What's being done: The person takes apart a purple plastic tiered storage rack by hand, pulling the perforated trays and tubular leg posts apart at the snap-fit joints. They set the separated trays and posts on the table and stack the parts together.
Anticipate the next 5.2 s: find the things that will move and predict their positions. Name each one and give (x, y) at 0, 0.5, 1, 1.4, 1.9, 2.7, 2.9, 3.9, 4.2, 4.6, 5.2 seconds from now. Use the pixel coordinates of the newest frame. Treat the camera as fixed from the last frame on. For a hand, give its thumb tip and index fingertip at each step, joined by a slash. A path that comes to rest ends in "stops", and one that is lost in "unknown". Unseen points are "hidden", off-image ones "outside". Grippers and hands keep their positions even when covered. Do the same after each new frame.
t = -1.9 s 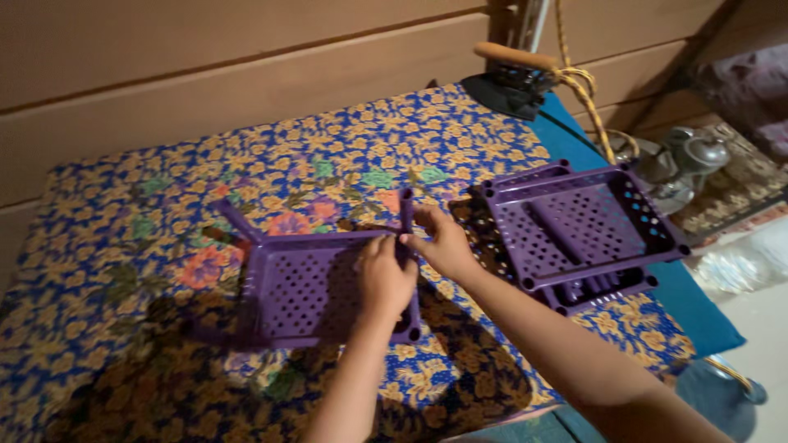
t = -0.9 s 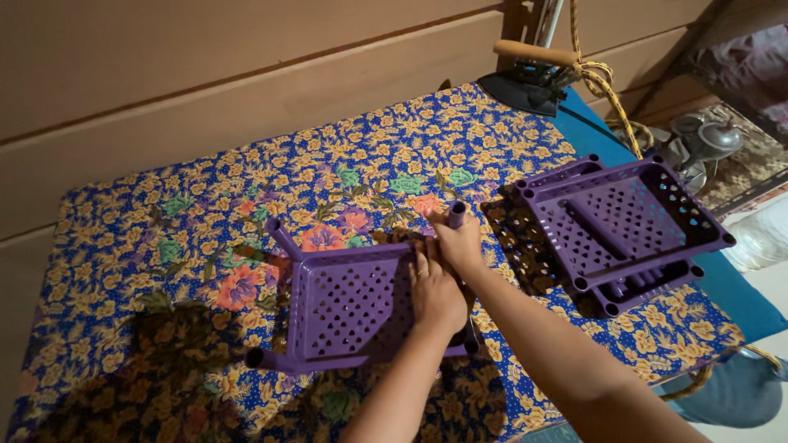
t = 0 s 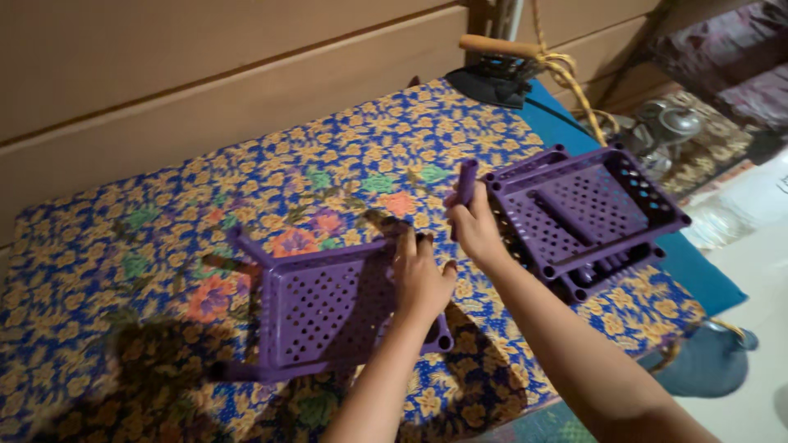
purple perforated tray: (348, 308) (347, 304) (347, 304) (347, 304) (347, 304) (373, 292) (381, 286) (368, 286) (346, 301) stops
purple tubular post: (465, 190) (547, 210) (536, 212) (543, 214) (556, 217) stops
purple tubular post: (240, 372) (240, 372) (240, 372) (240, 372) (240, 372) (257, 354) (264, 352) (278, 329) (337, 277) (506, 221) (533, 214)
left hand: (454, 263)/(428, 234) (572, 252)/(562, 231) (562, 246)/(549, 227) (524, 235)/(514, 217) (374, 304)/(374, 305) (303, 333)/(300, 319) (306, 329)/(308, 322) (311, 344)/(297, 317) (340, 313)/(316, 282) (477, 283)/(471, 251) (532, 259)/(524, 235)
right hand: (450, 209)/(455, 192) (574, 216)/(581, 200) (563, 216)/(571, 204) (530, 206)/(534, 195) (379, 267)/(382, 248) (279, 337)/(286, 329) (275, 330)/(288, 333) (300, 311)/(308, 295) (355, 277)/(365, 247) (510, 237)/(518, 222) (539, 232)/(545, 216)

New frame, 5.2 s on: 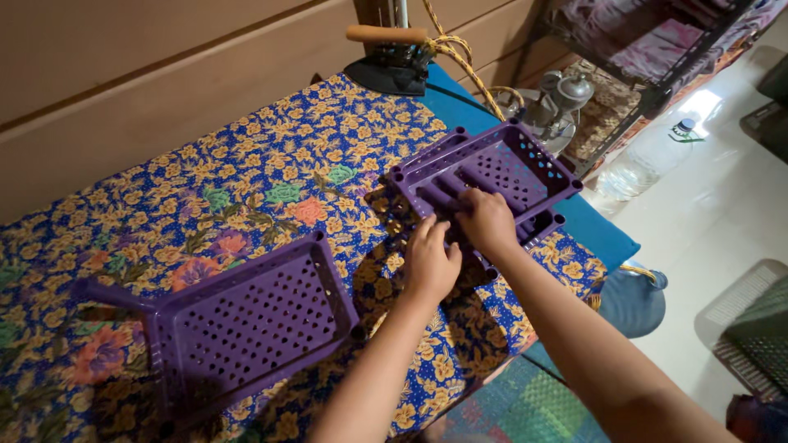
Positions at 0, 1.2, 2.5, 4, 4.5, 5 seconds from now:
purple perforated tray: (252, 330) (252, 330) (297, 311) (252, 329) stops
purple tubular post: (116, 297) (116, 297) (159, 283) (473, 185) (461, 185) (477, 195)
left hand: (455, 244)/(445, 222) (230, 301)/(216, 295) (236, 300)/(223, 285) (423, 247)/(418, 237) (433, 237)/(427, 229) (361, 309)/(368, 295)
right hand: (461, 215)/(464, 198) (251, 281)/(254, 259) (183, 274)/(207, 280) (458, 208)/(469, 195) (443, 209)/(454, 199) (406, 262)/(406, 257)

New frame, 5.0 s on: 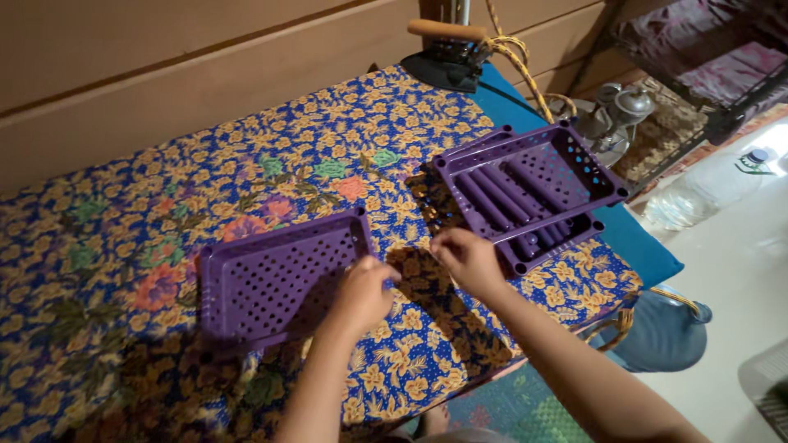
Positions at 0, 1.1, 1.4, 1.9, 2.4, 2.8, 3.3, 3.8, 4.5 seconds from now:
purple perforated tray: (289, 281) (282, 314) (280, 313) (302, 248) (302, 267) (301, 268) (304, 264) (313, 265) (317, 246)
short purple rack foot: hidden (395, 246) (393, 247) (439, 245) (446, 251) (442, 249) hidden hidden hidden
short purple rack foot: hidden hidden hidden hidden hidden hidden (411, 235) (400, 243) (418, 253)
left hand: (387, 288)/(395, 276) (382, 249)/(369, 251) (378, 249)/(366, 251) (379, 255)/(378, 249) (388, 310)/(371, 304) (405, 261)/(385, 250) (387, 268)/(387, 230) (390, 254)/(380, 260) (371, 283)/(368, 268)
right hand: (436, 251)/(437, 245) (391, 249)/(398, 249) (389, 252)/(392, 249) (435, 254)/(447, 234) (443, 263)/(457, 239) (428, 274)/(436, 257) (409, 244)/(413, 214) (398, 248)/(395, 228) (419, 266)/(416, 238)

